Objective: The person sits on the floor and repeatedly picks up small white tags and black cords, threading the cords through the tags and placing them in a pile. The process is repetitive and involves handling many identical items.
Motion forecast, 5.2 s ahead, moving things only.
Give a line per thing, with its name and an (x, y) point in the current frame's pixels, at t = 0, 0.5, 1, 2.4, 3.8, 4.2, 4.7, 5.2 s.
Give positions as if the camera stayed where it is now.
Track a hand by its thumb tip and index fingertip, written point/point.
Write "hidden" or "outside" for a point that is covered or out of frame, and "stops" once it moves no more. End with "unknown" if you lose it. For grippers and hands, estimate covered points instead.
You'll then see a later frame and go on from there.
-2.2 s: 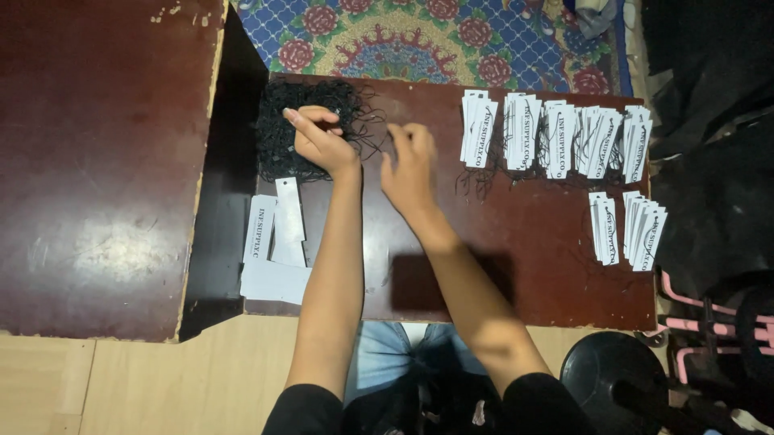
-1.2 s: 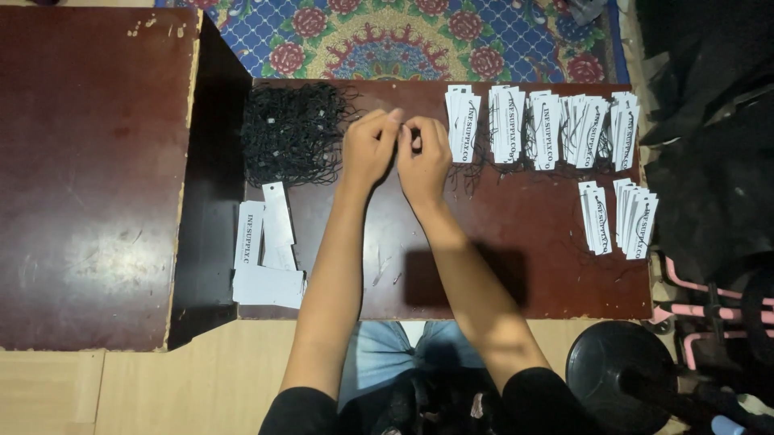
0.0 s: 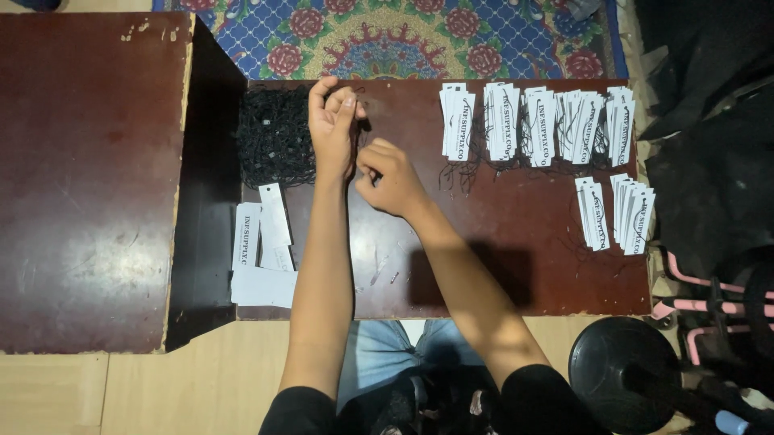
white printed paper tag: (275, 215) (275, 215) (275, 215) (275, 215) (277, 192) (406, 137) stops
thin black cord: (356, 145) (349, 152) (362, 139) (354, 146) (387, 134) (379, 141) (377, 154) (376, 154)
left hand: (349, 97)/(335, 82) (337, 94)/(332, 78) (348, 95)/(357, 89) (345, 91)/(356, 85) (399, 120)/(396, 113) stops
right hand: (372, 172)/(376, 176) (360, 199)/(370, 195) (378, 167)/(382, 170) (366, 197)/(370, 196) (272, 187)/(274, 171) (401, 127)/(415, 100) (400, 132)/(412, 109) (406, 129)/(409, 111)

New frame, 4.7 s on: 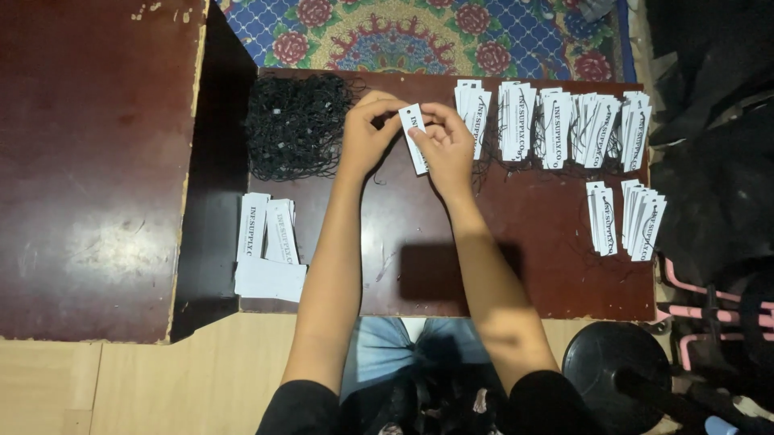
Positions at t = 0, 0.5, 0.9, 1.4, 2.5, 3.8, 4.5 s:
white printed paper tag: (416, 138) (418, 139) (419, 139) (417, 152) (386, 107) (429, 109) (624, 220)
thin black cord: (388, 151) (389, 151) (391, 152) (419, 127) (383, 111) (423, 113) (615, 222)
left hand: (409, 114)/(414, 105) (410, 116)/(413, 109) (413, 120)/(417, 113) (417, 124)/(425, 121) (355, 87)/(361, 80) (347, 89)/(372, 95) (368, 88)/(387, 93)
right hand: (413, 129)/(426, 107) (419, 127)/(423, 108) (418, 126)/(413, 113) (426, 121)/(424, 120) (401, 143)/(397, 143) (417, 139)/(424, 131) (604, 243)/(618, 241)

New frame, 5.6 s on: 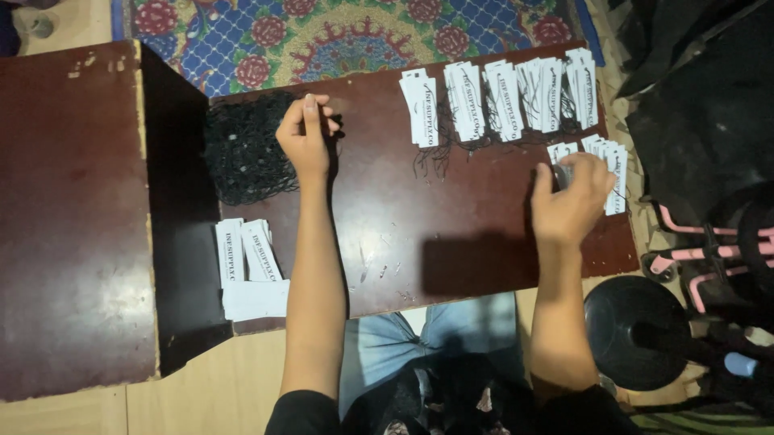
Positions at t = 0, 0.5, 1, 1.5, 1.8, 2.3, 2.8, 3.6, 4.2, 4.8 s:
white printed paper tag: (260, 251) (260, 251) (260, 251) (260, 251) (260, 251) (260, 251) (260, 251) (260, 251) (255, 249) (353, 138)
thin black cord: hidden (333, 144) (321, 136) (344, 128) (346, 135) (356, 146) (358, 128) (361, 136) (360, 134) (344, 129)
left hand: (309, 97)/(327, 99) (262, 106)/(294, 113) (269, 104)/(299, 111) (308, 96)/(327, 116) (282, 98)/(305, 115) (314, 100)/(326, 104) (360, 122)/(361, 113) (348, 117)/(351, 111) (347, 118)/(350, 109) (343, 111)/(348, 103)
right hand: (544, 169)/(562, 165) (352, 161)/(348, 144) (332, 139)/(337, 141) (376, 115)/(367, 129) (394, 116)/(379, 132) (370, 107)/(370, 128) (355, 110)/(367, 130) (264, 246)/(254, 227) (264, 238)/(245, 213) (359, 115)/(351, 94)

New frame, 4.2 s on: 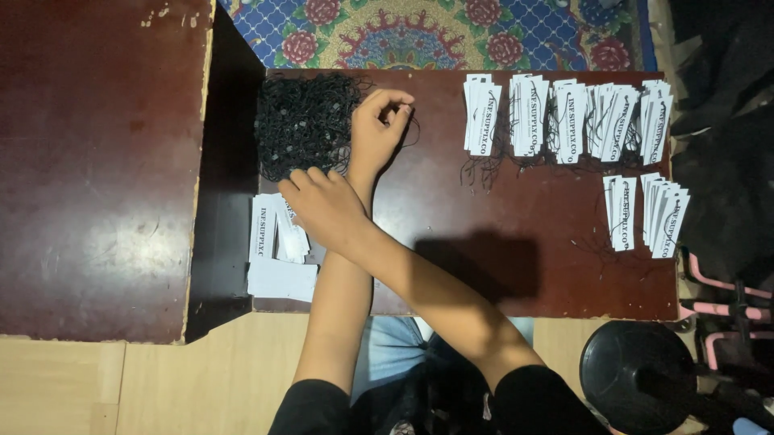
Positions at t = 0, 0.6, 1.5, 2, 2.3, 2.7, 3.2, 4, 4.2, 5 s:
white printed paper tag: (291, 227) (414, 132) (418, 128) (425, 125) stops
thin black cord: (416, 128) (401, 121) (405, 117) (410, 115) (411, 114) (411, 114) (413, 104) stops
right hand: (299, 217)/(286, 189) (421, 109)/(418, 86) (420, 112)/(421, 95) (426, 110)/(431, 93) (428, 111)/(431, 94) (428, 110)/(431, 93) (423, 109)/(422, 96) (430, 109)/(429, 99) (425, 110)/(422, 99) (424, 109)/(420, 99)

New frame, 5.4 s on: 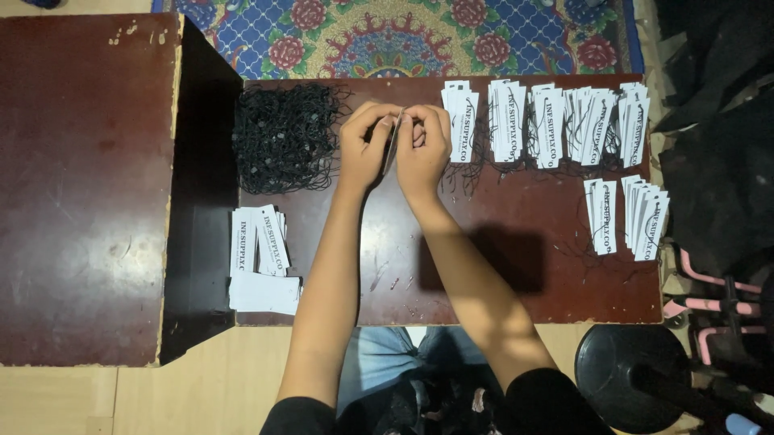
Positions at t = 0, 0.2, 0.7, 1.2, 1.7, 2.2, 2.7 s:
white printed paper tag: (392, 143) (394, 139) (388, 124) (367, 118) (370, 115) (397, 112) (569, 206)
thin black cord: (398, 121) (398, 122) (381, 125) (366, 120) (372, 117) (399, 115) (569, 210)
left hand: (392, 112)/(404, 109) (394, 111)/(403, 111) (375, 105)/(380, 105) (348, 96)/(354, 94) (348, 102)/(352, 98) (347, 98)/(362, 108) (354, 94)/(367, 107)
right hand: (409, 116)/(405, 116) (408, 116)/(406, 120) (387, 150)/(382, 163) (379, 135)/(383, 132) (369, 134)/(380, 131) (399, 139)/(405, 134) (554, 231)/(567, 227)

